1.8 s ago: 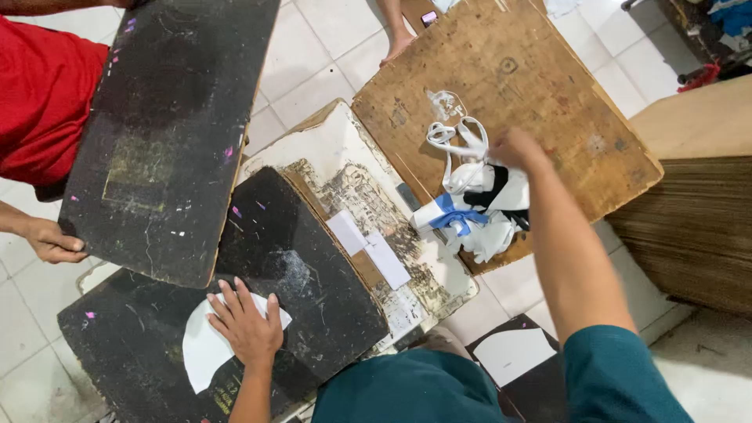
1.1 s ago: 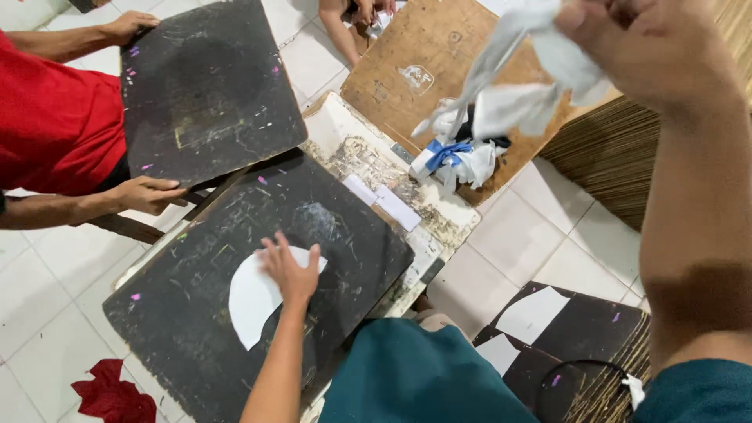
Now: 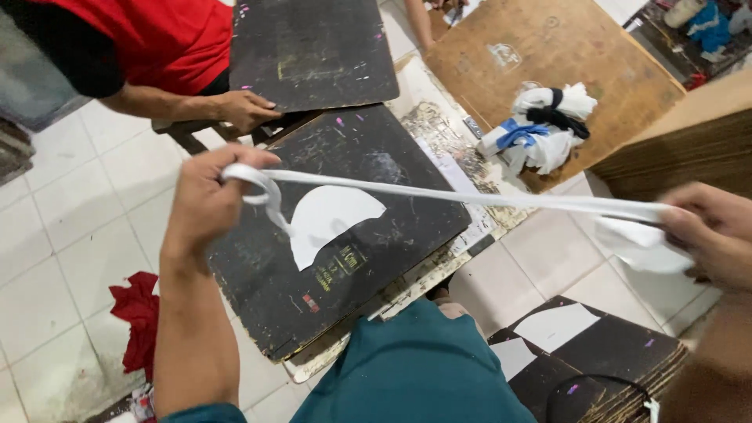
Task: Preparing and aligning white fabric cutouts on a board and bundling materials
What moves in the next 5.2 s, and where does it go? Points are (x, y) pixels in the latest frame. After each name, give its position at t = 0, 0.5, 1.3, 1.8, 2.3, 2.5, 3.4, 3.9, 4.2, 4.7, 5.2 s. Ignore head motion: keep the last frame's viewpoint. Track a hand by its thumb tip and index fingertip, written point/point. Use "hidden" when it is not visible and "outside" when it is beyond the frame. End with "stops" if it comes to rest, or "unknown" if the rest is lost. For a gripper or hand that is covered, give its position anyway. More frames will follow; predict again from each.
long white fabric strip: (464, 197) (443, 206) (388, 183) (378, 182) (379, 190) (382, 198) (384, 188) (448, 274) stops
stack of white fabric cutouts: (555, 103) (555, 103) (555, 103) (555, 103) (555, 103) (555, 103) (555, 103) (555, 103) (547, 98) (571, 78) (510, 172)
black fabric strap: (555, 116) (555, 116) (555, 116) (555, 116) (555, 116) (555, 116) (555, 116) (555, 116) (548, 110) (580, 77) (519, 169)
left hand: (262, 159)/(277, 165) (220, 76)/(236, 108) (245, 70)/(258, 65) (313, 142)/(309, 122) (405, 249)/(415, 236) (371, 168)/(372, 180) (388, 239)/(376, 214) (411, 230)/(390, 207) (428, 236)/(412, 217) (496, 211)/(473, 197) (519, 162)/(500, 143)

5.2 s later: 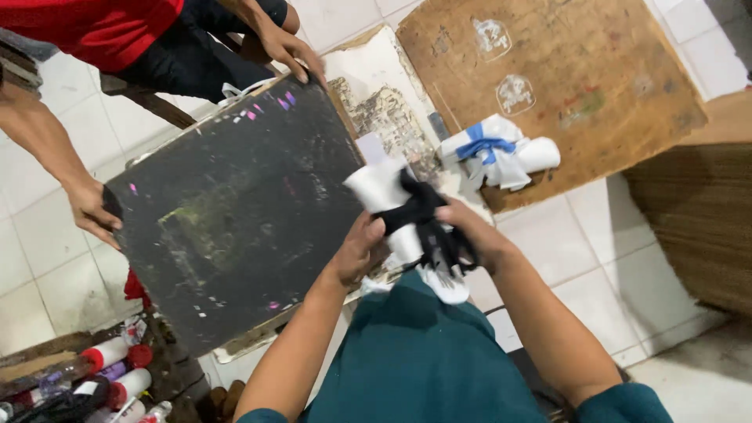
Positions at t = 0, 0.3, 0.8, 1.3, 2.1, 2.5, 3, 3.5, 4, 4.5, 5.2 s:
stack of white fabric cutouts: (403, 223) (288, 275) (243, 296) (215, 300) (219, 286) (217, 279) (211, 301) (206, 297) (212, 287) (176, 300) (170, 302)
black fabric strap: (421, 216) (311, 268) (246, 291) (233, 289) (216, 292) (219, 282) (229, 304) (220, 301) (199, 310) (203, 302) (203, 310)
left hand: (391, 227)/(393, 190) (266, 260)/(312, 245) (226, 297)/(242, 257) (235, 302)/(224, 263) (217, 294)/(218, 260) (209, 289)/(217, 262) (217, 314)/(209, 266) (202, 311)/(205, 266) (215, 308)/(202, 261) (199, 328)/(169, 271) (183, 334)/(158, 268)
right hand: (434, 210)/(423, 204) (329, 268)/(328, 238) (288, 280)/(274, 257) (247, 321)/(264, 340) (244, 297)/(258, 312) (309, 238)/(308, 208) (243, 284)/(224, 266) (232, 321)/(230, 301) (183, 379)/(191, 379) (207, 295)/(216, 296) (242, 283)/(247, 276)

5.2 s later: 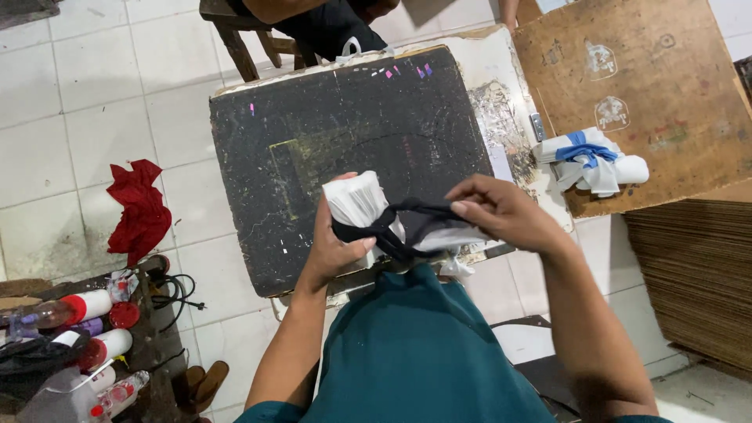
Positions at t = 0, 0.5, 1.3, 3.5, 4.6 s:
stack of white fabric cutouts: (364, 214) (380, 218) (404, 193) (411, 270) (393, 249)
black fabric strap: (396, 229) (401, 230) (451, 210) (633, 18) (539, 111)
left hand: (379, 248)/(355, 178) (390, 253)/(380, 181) (411, 222)/(395, 164) (408, 276)/(409, 243) (373, 236)/(386, 227)
right hand: (457, 205)/(452, 202) (434, 221)/(423, 208) (540, 219)/(550, 220) outside (417, 233)/(400, 223)

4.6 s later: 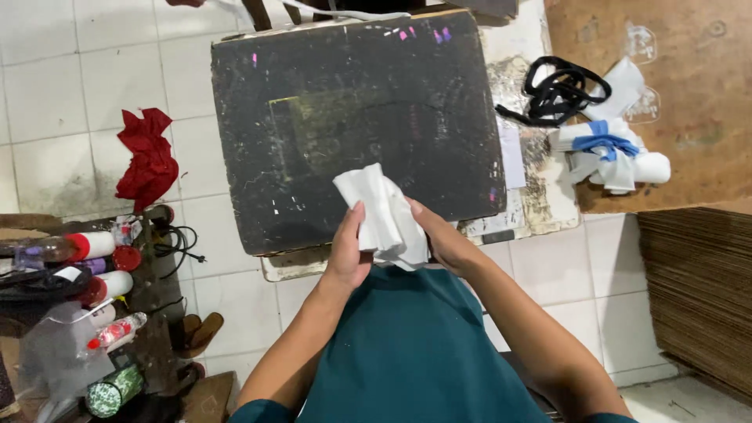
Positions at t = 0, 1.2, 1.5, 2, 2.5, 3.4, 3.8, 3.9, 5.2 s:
stack of white fabric cutouts: (382, 216) (394, 199) (444, 222) (572, 167) (545, 176) stops
left hand: (362, 200)/(378, 193) (377, 176)/(384, 178) (426, 199)/(435, 202) (445, 224)/(441, 213) (445, 248)/(437, 238) (440, 259)/(432, 250) (454, 255)/(445, 246) (456, 254)/(446, 245) (472, 243)/(462, 234)
right hand: (406, 200)/(392, 190) (397, 206)/(396, 201) (453, 228)/(446, 208) (592, 173)/(585, 168) (545, 200)/(552, 183) (553, 183)/(559, 179) (562, 182)/(571, 176) (561, 181)/(567, 180) (584, 182)/(587, 184)

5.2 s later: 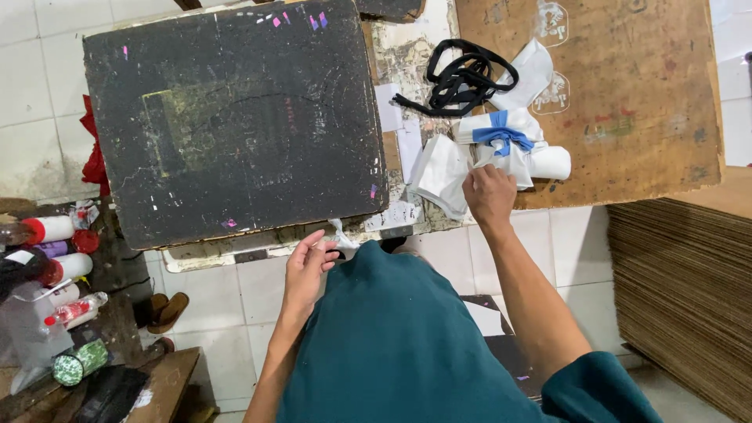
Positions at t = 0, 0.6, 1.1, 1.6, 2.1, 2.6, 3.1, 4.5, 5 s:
white semicircular fabric cutout: hidden (445, 171) (390, 161) (293, 240) (235, 229) (249, 181) (246, 172) (247, 181) (249, 182)
left hand: (321, 243)/(322, 232) (322, 242)/(322, 232) (297, 222)/(297, 209) (282, 239)/(287, 229) (193, 236)/(206, 232) (206, 182)/(203, 181) (191, 178)/(189, 180) (207, 208)/(196, 190) (284, 230)/(271, 177)
right hand: (473, 176)/(475, 179) (456, 184)/(460, 185) (396, 191)/(397, 192) (291, 253)/(305, 252) (237, 227)/(240, 221) (262, 159)/(268, 161) (279, 174)/(291, 170) (291, 194)/(299, 194) (297, 199)/(306, 201)

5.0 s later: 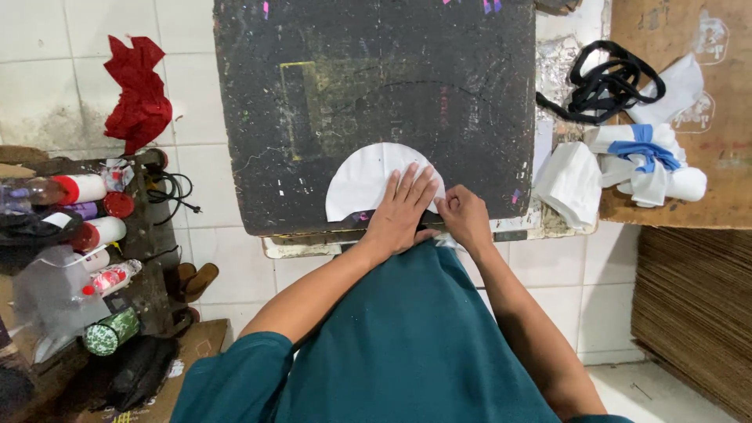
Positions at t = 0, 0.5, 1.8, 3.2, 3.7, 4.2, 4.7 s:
left hand: (443, 237)/(437, 181) (443, 232)/(436, 174) (354, 226)/(330, 191) (346, 212)/(339, 189) (390, 192)/(383, 156) (397, 199)/(381, 156) (416, 193)/(394, 154)
right hand: (440, 202)/(445, 204) (437, 200)/(447, 204) (384, 198)/(397, 158) (486, 160)/(528, 131) (442, 183)/(466, 140) (572, 204)/(575, 195) (571, 209)/(576, 208)

